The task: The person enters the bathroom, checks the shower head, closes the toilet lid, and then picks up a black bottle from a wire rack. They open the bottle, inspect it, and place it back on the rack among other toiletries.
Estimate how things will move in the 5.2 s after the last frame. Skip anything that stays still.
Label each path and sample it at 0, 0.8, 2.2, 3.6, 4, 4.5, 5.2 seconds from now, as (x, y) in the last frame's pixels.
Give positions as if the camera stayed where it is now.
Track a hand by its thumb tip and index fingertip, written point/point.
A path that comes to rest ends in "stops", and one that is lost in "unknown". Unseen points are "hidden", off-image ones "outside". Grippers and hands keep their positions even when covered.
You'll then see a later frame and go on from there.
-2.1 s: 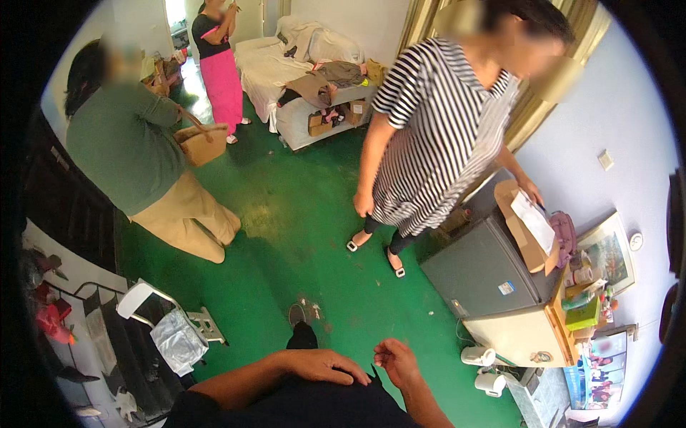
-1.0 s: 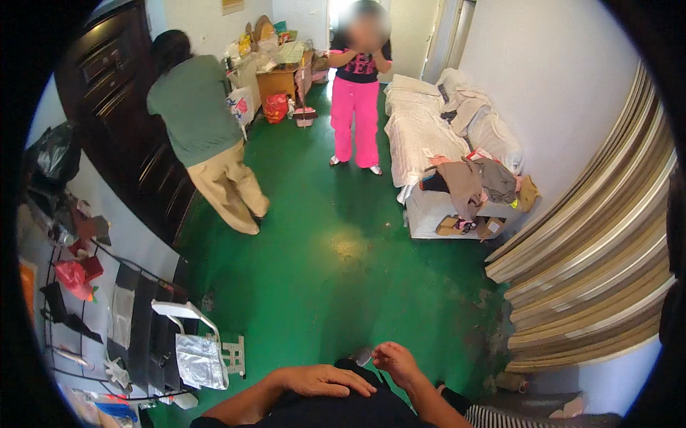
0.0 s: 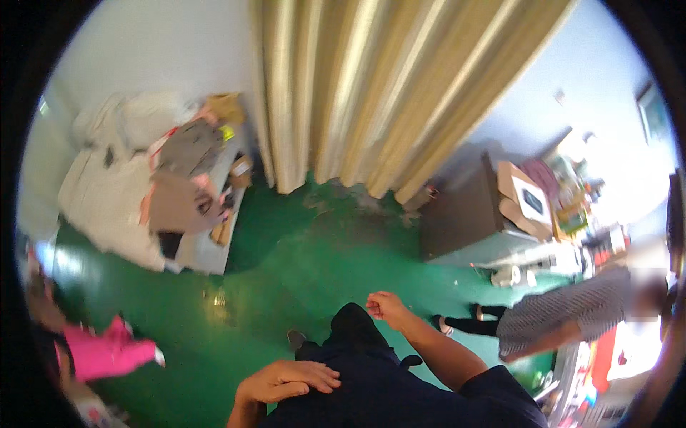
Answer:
beige pleated curtain: (375, 86) (375, 86) (278, 98) hidden hidden hidden hidden
left hand: (309, 390)/(328, 389) (453, 183)/(456, 182) (322, 50)/(304, 46) (353, 60)/(349, 62) outside outside (335, 36)/(337, 36)
right hand: (370, 295)/(370, 300) (427, 299)/(422, 302) (430, 172)/(429, 175) (414, 90)/(414, 92) (410, 80)/(408, 83) (404, 73)/(405, 76) (393, 42)/(393, 44)

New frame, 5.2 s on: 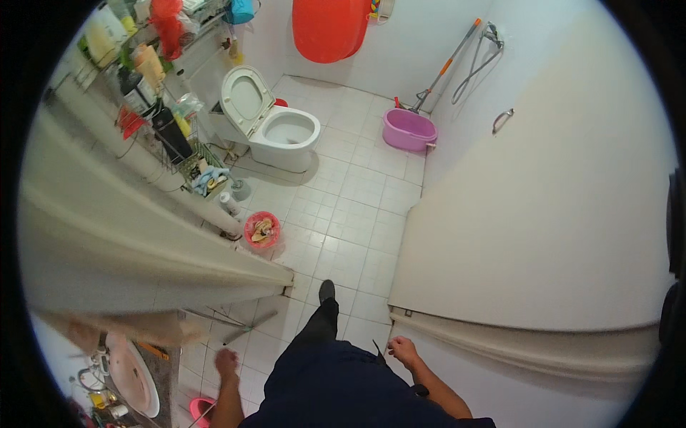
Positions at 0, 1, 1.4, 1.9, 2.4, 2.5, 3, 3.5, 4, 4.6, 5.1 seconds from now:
left hand: (226, 351)/(229, 356) (309, 223)/(309, 228) (322, 183)/(323, 186) (325, 129)/(326, 134) (343, 118)/(344, 122) (343, 114)/(344, 118) (358, 98)/(358, 101) (373, 80)/(373, 83) (446, 42)/(446, 43) (473, 40)/(477, 31) (475, 37)/(478, 30)
right hand: (390, 340)/(389, 344) (414, 196)/(413, 204) (419, 180)/(419, 188) (419, 136)/(418, 144) (420, 132)/(420, 141) (429, 116)/(431, 124) (493, 37)/(496, 31) (494, 34)/(499, 31) (491, 38)/(492, 42) (494, 44)/(495, 47) (493, 43)/(494, 47)

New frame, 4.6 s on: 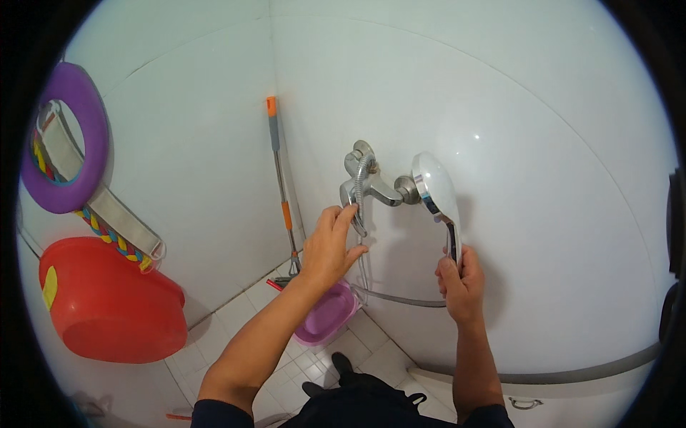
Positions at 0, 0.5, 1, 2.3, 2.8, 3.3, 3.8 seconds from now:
chrome shower head: (441, 203) (432, 197) (426, 191) (392, 148) (374, 145) (358, 149) (352, 155)
chrome faucet lever: (353, 211) (353, 212) (356, 210) (329, 196) (331, 194) (341, 183) (350, 182)
left hand: (362, 243)/(350, 206) (364, 237)/(354, 208) (370, 231)/(348, 200) (338, 194)/(329, 187) (338, 195)/(329, 188) (345, 192)/(333, 185) (299, 254)/(291, 243)
right hand: (444, 258)/(443, 253) (437, 252)/(437, 251) (433, 245)/(432, 242) (408, 200)/(412, 190) (398, 192)/(407, 171) (402, 176)/(403, 159) (400, 180)/(401, 159)

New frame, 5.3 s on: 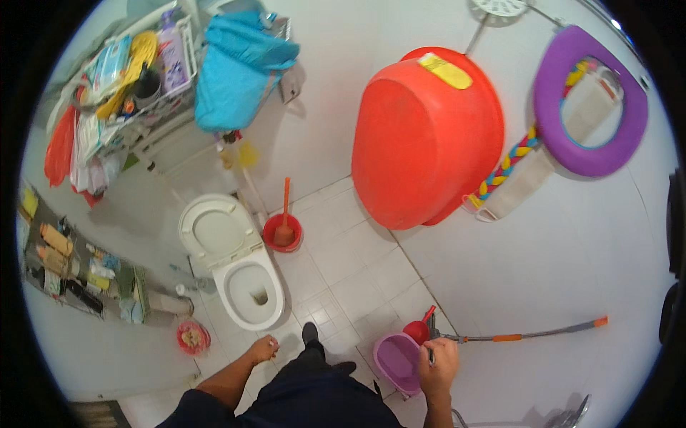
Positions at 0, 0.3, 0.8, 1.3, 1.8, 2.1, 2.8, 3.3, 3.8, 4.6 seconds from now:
white toilet lid with seat: (217, 229) (217, 229) (217, 229) (217, 229) (217, 229) (217, 229) (214, 227) (215, 230) (222, 253) (245, 287)
left hand: (279, 346)/(277, 346) (281, 341)/(279, 340) (257, 330)/(257, 329) (259, 306)/(259, 305) (254, 290)/(253, 289) (221, 257)/(221, 257) (197, 209)/(200, 216) (200, 212)/(204, 217) (217, 266)/(220, 271) (253, 322)/(259, 323)
right hand: (424, 349)/(428, 346) (388, 344)/(391, 338) (351, 321)/(354, 314) (363, 320)/(369, 314) (377, 273)/(380, 270) (387, 257)/(391, 255) (391, 267)/(395, 266) (391, 268)/(394, 266) (370, 250)/(372, 247) (369, 255)/(372, 251)

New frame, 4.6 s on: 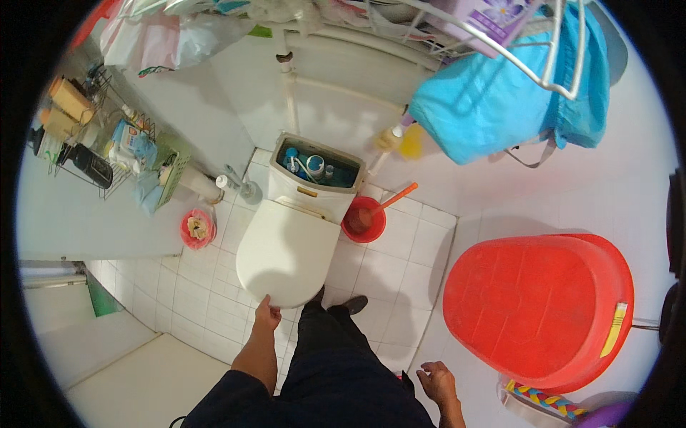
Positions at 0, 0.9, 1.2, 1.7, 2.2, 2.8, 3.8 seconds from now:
left hand: (266, 294)/(270, 299) (273, 298)/(277, 303) (267, 297)/(274, 301) (263, 291)/(269, 295) (281, 273)/(281, 274) (251, 346)/(251, 348) (132, 240)/(130, 236)
right hand: (418, 373)/(423, 368) (422, 372)/(426, 365) (418, 378)/(424, 373) (402, 378)/(407, 372) (383, 365)/(386, 367) (392, 372)/(393, 372) (304, 335)/(305, 337)

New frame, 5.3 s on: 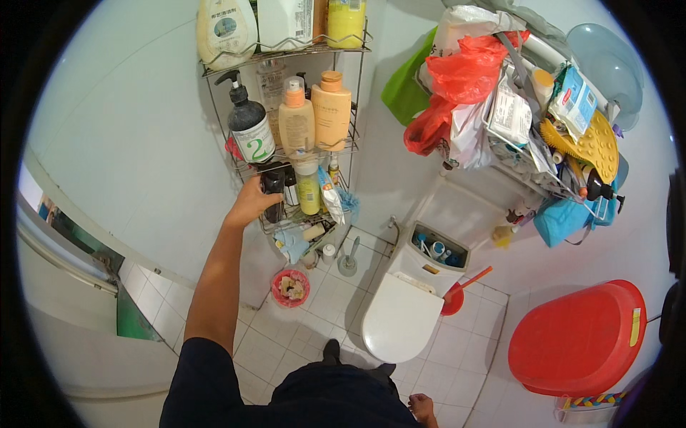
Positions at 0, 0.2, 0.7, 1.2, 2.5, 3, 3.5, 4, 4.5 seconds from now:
black pump bottle: (273, 194) (274, 192) (277, 191) (276, 191) (281, 186) (290, 194) (289, 204) (319, 247) (368, 281)
left hand: (282, 196)/(279, 175) (282, 196)/(279, 174) (288, 185)/(283, 164) (283, 180)/(283, 171) (292, 198)/(290, 174) (302, 214)/(296, 176) (297, 223)/(295, 187) (325, 272)/(324, 229) (367, 307)/(374, 264)
right hand: (410, 395)/(409, 398) (412, 395)/(410, 397) (414, 391)/(413, 394) (417, 391)/(416, 393) (281, 180)/(287, 170) (291, 195)/(299, 182) (296, 214)/(303, 194) (336, 255)/(340, 231) (386, 292)/(394, 271)

